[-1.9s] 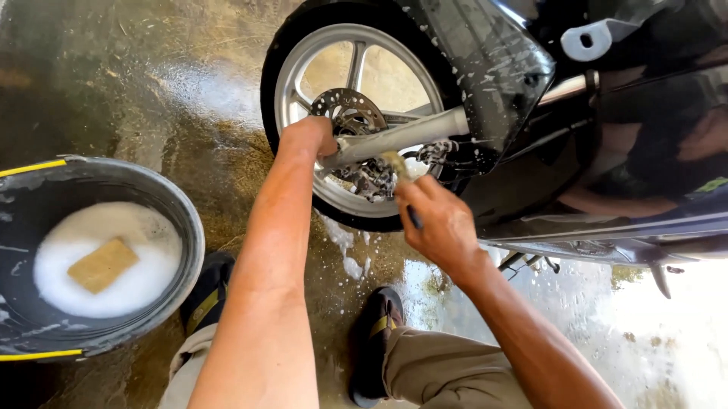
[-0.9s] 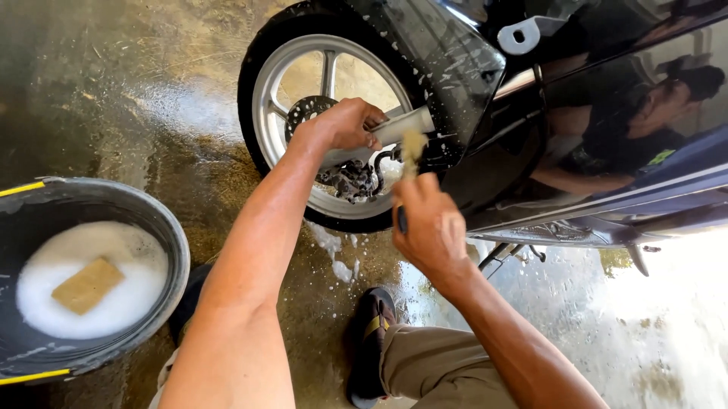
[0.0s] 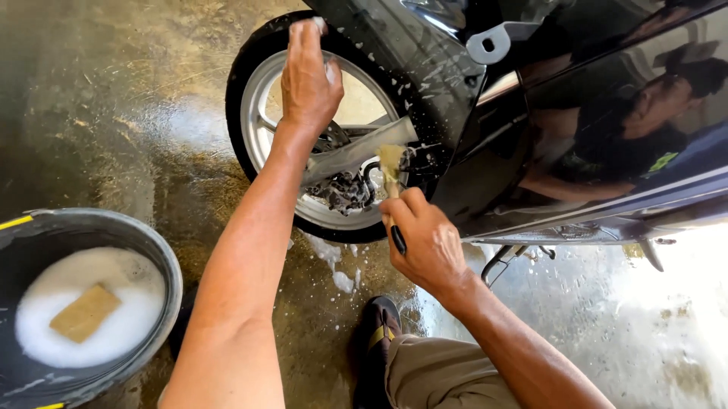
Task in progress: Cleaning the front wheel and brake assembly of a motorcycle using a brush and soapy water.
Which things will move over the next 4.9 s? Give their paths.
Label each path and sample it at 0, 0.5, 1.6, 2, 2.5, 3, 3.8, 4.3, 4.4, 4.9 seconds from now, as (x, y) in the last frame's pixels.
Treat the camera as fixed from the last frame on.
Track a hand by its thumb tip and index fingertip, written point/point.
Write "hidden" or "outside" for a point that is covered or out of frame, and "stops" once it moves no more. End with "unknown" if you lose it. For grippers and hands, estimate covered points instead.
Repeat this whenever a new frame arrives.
small paintbrush with a wooden, black-tipped handle: (394, 195) (403, 181) (413, 199) (410, 216) (413, 223) (402, 224) (441, 221) (363, 229) (380, 225) (340, 233)
left hand: (322, 57)/(320, 32) (336, 5)/outside (321, 126)/(305, 117) (310, 138)/(295, 129) (309, 148)/(290, 143) (314, 152)/(293, 148) (343, 159)/(343, 153) (366, 178)/(365, 168) (365, 176)/(367, 168) (370, 180)/(369, 171)
right hand: (390, 211)/(390, 205) (396, 206)/(395, 195) (408, 214)/(405, 211) (405, 235)/(409, 233) (404, 241)/(405, 238) (395, 238)/(390, 234) (421, 237)/(416, 230) (366, 241)/(359, 238) (370, 242)/(365, 238) (346, 242)/(337, 238)

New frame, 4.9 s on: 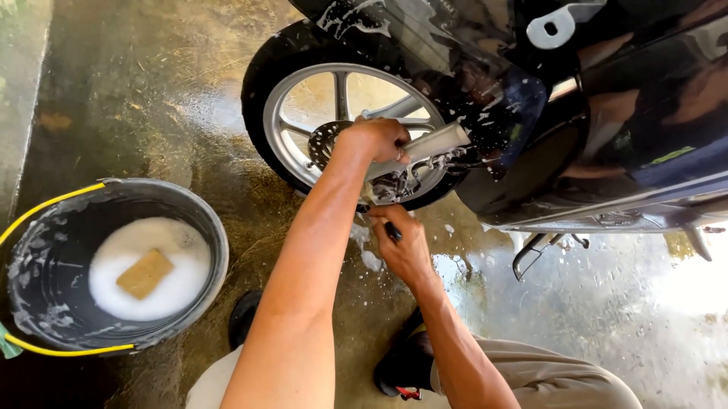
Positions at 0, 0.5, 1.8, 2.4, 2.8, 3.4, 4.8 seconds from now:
small paintbrush with a wooden, black-tipped handle: (377, 209) (386, 210) (419, 220) (410, 220) (416, 216) (410, 218) (405, 219)
left hand: (405, 162)/(405, 155) (403, 162)/(402, 156) (371, 144)/(369, 141) (370, 144)/(369, 141) (373, 139)/(370, 137) (370, 141)/(368, 139) (370, 144)/(366, 142)
right hand: (382, 217)/(373, 213) (385, 213)/(382, 206) (414, 220)/(413, 211) (411, 220)/(410, 210) (409, 219)/(413, 209) (403, 220)/(406, 210) (394, 230)/(391, 221)

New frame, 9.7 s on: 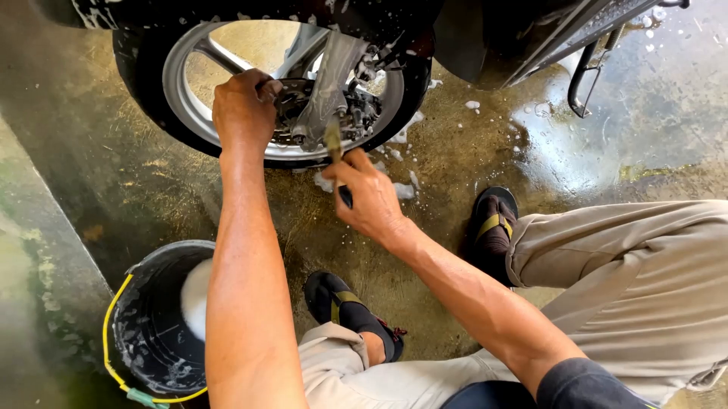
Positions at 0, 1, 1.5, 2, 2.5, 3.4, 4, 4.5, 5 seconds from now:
small paintbrush with a wooden, black-tipped handle: (338, 162) (348, 154) (342, 159) (351, 170) (359, 157) (357, 157) (345, 163) (362, 154) (337, 163)
right hand: (344, 181)/(334, 172) (346, 174)/(337, 165) (352, 180)/(337, 174) (350, 182)/(343, 174) (350, 162)/(345, 150) (354, 166)/(348, 151) (342, 167)/(335, 153) (351, 162)/(348, 144) (335, 169)/(331, 151)

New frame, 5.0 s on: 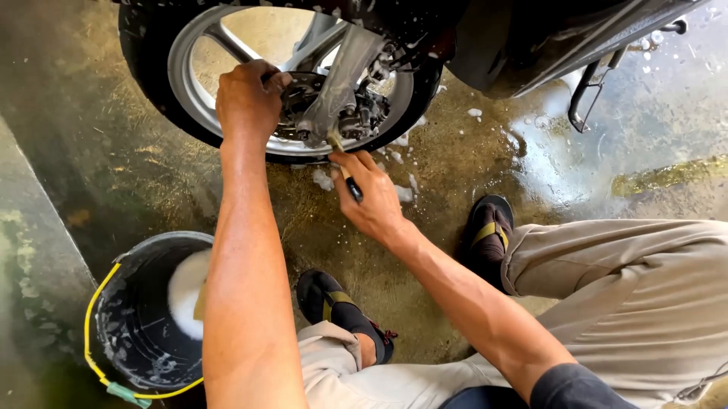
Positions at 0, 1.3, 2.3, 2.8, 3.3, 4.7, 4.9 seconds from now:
small paintbrush with a wooden, black-tipped handle: (344, 164) (377, 147) (358, 156) (368, 157) (359, 156) (350, 187) (371, 159)
right hand: (341, 170)/(338, 151) (374, 155)/(367, 140) (355, 163)/(350, 150) (363, 167)/(357, 153) (353, 162)/(346, 150) (349, 197)/(346, 193) (368, 169)/(358, 162)

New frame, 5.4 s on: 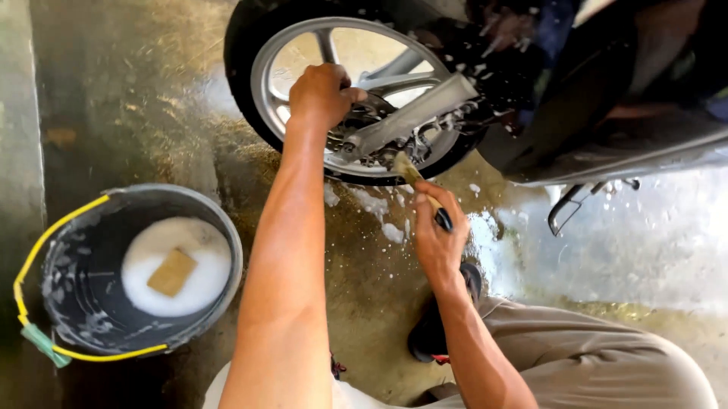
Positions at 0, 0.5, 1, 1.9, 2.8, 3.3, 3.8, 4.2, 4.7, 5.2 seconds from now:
small paintbrush with a wooden, black-tipped handle: (423, 191) (391, 189) (369, 176) (445, 175) (427, 158) (457, 167) (456, 177) (430, 204) (428, 202) (414, 206)
left hand: (364, 96)/(345, 91) (356, 98)/(335, 87) (355, 93)/(333, 80) (335, 96)/(320, 85) (352, 136)/(335, 117) (348, 136)/(332, 121) (342, 140)/(330, 122) (367, 138)/(349, 118) (368, 133)/(358, 103) (369, 131)/(356, 103)
right hand: (419, 198)/(419, 185) (386, 199)/(380, 191) (367, 191)/(359, 180) (443, 178)/(435, 168) (440, 151)/(424, 149) (452, 159)/(440, 173) (453, 175)/(437, 186) (433, 202)/(429, 199) (423, 215)/(426, 211) (410, 218)/(411, 216)

